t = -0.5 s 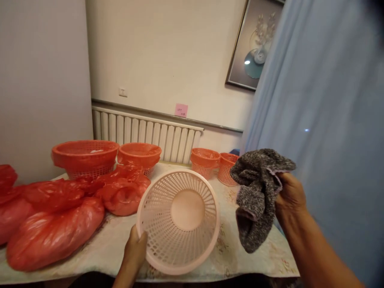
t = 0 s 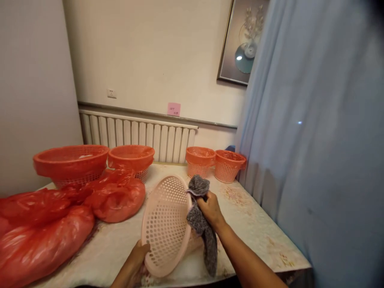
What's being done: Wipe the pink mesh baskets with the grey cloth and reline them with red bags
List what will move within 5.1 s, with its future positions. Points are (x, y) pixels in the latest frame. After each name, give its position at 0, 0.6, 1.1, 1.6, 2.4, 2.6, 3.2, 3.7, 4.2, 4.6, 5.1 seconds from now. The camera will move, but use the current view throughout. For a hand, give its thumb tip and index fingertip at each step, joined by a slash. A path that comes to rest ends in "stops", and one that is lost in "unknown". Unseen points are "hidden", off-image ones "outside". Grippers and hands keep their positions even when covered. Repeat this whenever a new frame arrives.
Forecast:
pink mesh basket: (173, 226) (173, 221) (180, 216) (176, 216) (176, 222) (175, 223) (176, 228) stops
grey cloth: (202, 220) (183, 220) (163, 209) (208, 220) (187, 215) (206, 220) (206, 229) (207, 234) (208, 237) stops
left hand: (152, 245)/(157, 240) (167, 230)/(166, 218) (174, 241)/(175, 223) (170, 243)/(173, 230) (168, 251)/(173, 241) (165, 261)/(171, 247) (170, 223)/(171, 214) (169, 240)/(171, 233) (168, 248)/(171, 237) (169, 248)/(171, 236) (169, 243)/(170, 232)
right hand: (197, 195)/(194, 192) (182, 206)/(185, 191) (168, 217)/(157, 201) (211, 200)/(203, 198) (189, 196)/(183, 196) (207, 197)/(201, 194) (211, 209)/(205, 207) (213, 217)/(207, 215) (214, 221)/(207, 218) (213, 222)/(207, 218) (211, 235)/(205, 222)

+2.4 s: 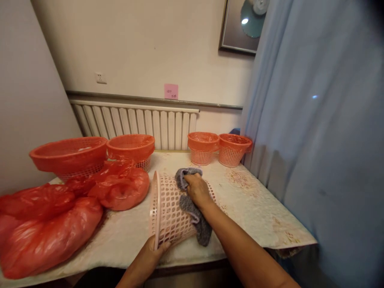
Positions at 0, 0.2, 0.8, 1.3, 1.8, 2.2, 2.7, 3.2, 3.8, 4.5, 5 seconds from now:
pink mesh basket: (179, 210) (179, 211) (180, 218) (180, 218) (179, 218) (179, 219) (178, 220) (182, 214) (184, 214) (185, 209) (188, 208)
grey cloth: (191, 202) (211, 206) (212, 215) (212, 220) (214, 223) (214, 225) (216, 223) (194, 224) (194, 210) (193, 213) (178, 213)
left hand: (173, 239)/(179, 229) (171, 248)/(177, 234) (172, 214)/(174, 204) (173, 230)/(175, 221) (173, 238)/(175, 225) (173, 238)/(176, 225) (173, 234)/(174, 221) (178, 242)/(182, 225) (176, 239)/(178, 227) (175, 236)/(180, 228) (173, 237)/(177, 232)
right hand: (192, 184)/(185, 184) (211, 183)/(204, 181) (216, 195)/(209, 194) (218, 204)/(212, 202) (219, 208)/(212, 205) (219, 208)/(212, 205) (216, 221)/(209, 209) (197, 220)/(190, 216) (194, 192)/(189, 190) (195, 214)/(189, 210) (176, 196)/(172, 195)

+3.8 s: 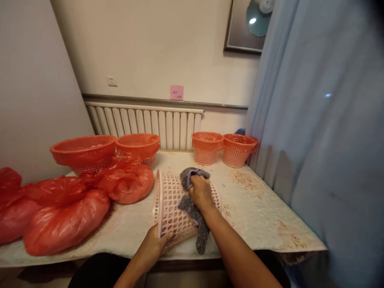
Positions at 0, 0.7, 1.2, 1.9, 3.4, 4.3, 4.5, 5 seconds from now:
pink mesh basket: (184, 208) (185, 203) (188, 203) (185, 207) (186, 204) (190, 199) (187, 202) (184, 201)
grey cloth: (194, 205) (193, 208) (178, 206) (214, 212) (208, 210) (178, 204) (192, 207) (209, 206)
left hand: (175, 231)/(178, 221) (174, 228)/(180, 221) (173, 229)/(177, 225) (171, 220)/(173, 212) (175, 224)/(180, 219) (181, 216)/(182, 209) (178, 214)/(179, 207) (177, 217)/(181, 211)
right hand: (195, 188)/(190, 186) (194, 208)/(189, 204) (177, 191)/(173, 189) (214, 189)/(212, 187) (204, 209)/(203, 204) (176, 198)/(174, 194) (191, 188)/(188, 184) (206, 198)/(204, 195)

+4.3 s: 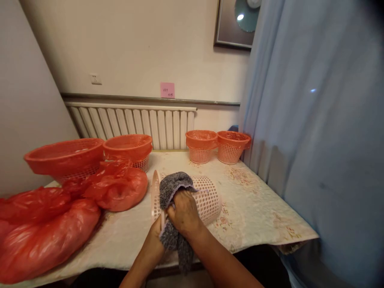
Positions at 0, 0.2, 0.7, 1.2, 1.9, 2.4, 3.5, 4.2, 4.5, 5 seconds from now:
pink mesh basket: (187, 203) (184, 206) (180, 205) (186, 205) (180, 208) (182, 205) (186, 203) (182, 203) stops
grey cloth: (175, 210) (189, 211) (207, 208) (175, 210) (203, 213) (202, 210) (186, 212) (210, 208) (210, 210) (177, 205)
left hand: (178, 223)/(179, 215) (175, 220)/(176, 212) (174, 224)/(178, 216) (172, 235)/(177, 229) (173, 226)/(175, 215) (175, 227)/(180, 220) (179, 223)/(181, 209) (176, 226)/(180, 219) (176, 227)/(181, 220) (172, 233)/(180, 223)
right hand: (172, 203)/(170, 199) (187, 191)/(184, 187) (203, 200)/(202, 196) (170, 194)/(167, 192) (199, 191)/(197, 189) (195, 215)/(191, 213) (180, 199)/(177, 198) (209, 190)/(206, 186) (206, 202)/(203, 200) (170, 195)/(168, 198)

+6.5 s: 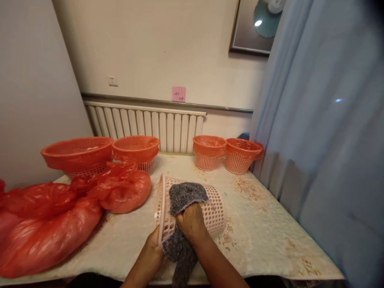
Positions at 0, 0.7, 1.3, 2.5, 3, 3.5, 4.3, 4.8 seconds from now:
pink mesh basket: (190, 212) (183, 212) (183, 215) (188, 220) (182, 213) (186, 216) (176, 215) (173, 208)
grey cloth: (184, 220) (209, 225) (174, 221) (185, 228) (214, 227) (175, 224) (173, 216) (171, 210)
left hand: (176, 232)/(180, 220) (170, 239)/(176, 227) (167, 241)/(175, 233) (171, 234)/(174, 218) (170, 237)/(176, 224) (169, 240)/(176, 229) (167, 243)/(177, 230) (165, 232)/(178, 211)
right hand: (179, 209)/(175, 202) (210, 212)/(209, 212) (168, 222)/(162, 218) (184, 216)/(178, 208) (217, 213)/(214, 210) (169, 226)/(163, 224) (170, 216)/(164, 213) (168, 207)/(163, 203)

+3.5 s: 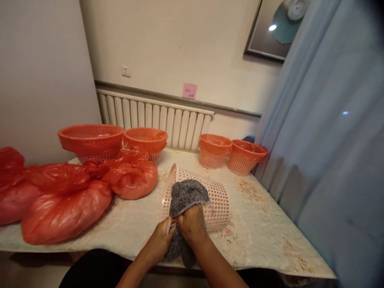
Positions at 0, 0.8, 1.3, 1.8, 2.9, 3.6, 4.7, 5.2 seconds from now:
pink mesh basket: (196, 204) (187, 202) (184, 197) (174, 189) (175, 195) (173, 195) (174, 198) (175, 192)
grey cloth: (186, 210) (185, 203) (183, 198) (207, 210) (182, 200) (212, 216) (185, 199) (215, 216)
left hand: (181, 223)/(186, 215) (180, 225)/(187, 216) (177, 217)/(189, 199) (175, 210)/(186, 195) (174, 215)/(187, 201) (173, 211)/(186, 192) (180, 206)/(188, 189) (180, 211)/(189, 189)
right hand: (181, 211)/(175, 209) (182, 203)/(176, 199) (180, 195)/(174, 191) (210, 188)/(208, 188) (181, 178)/(178, 180) (221, 189)/(219, 191) (183, 190)/(178, 185) (222, 197)/(221, 196)

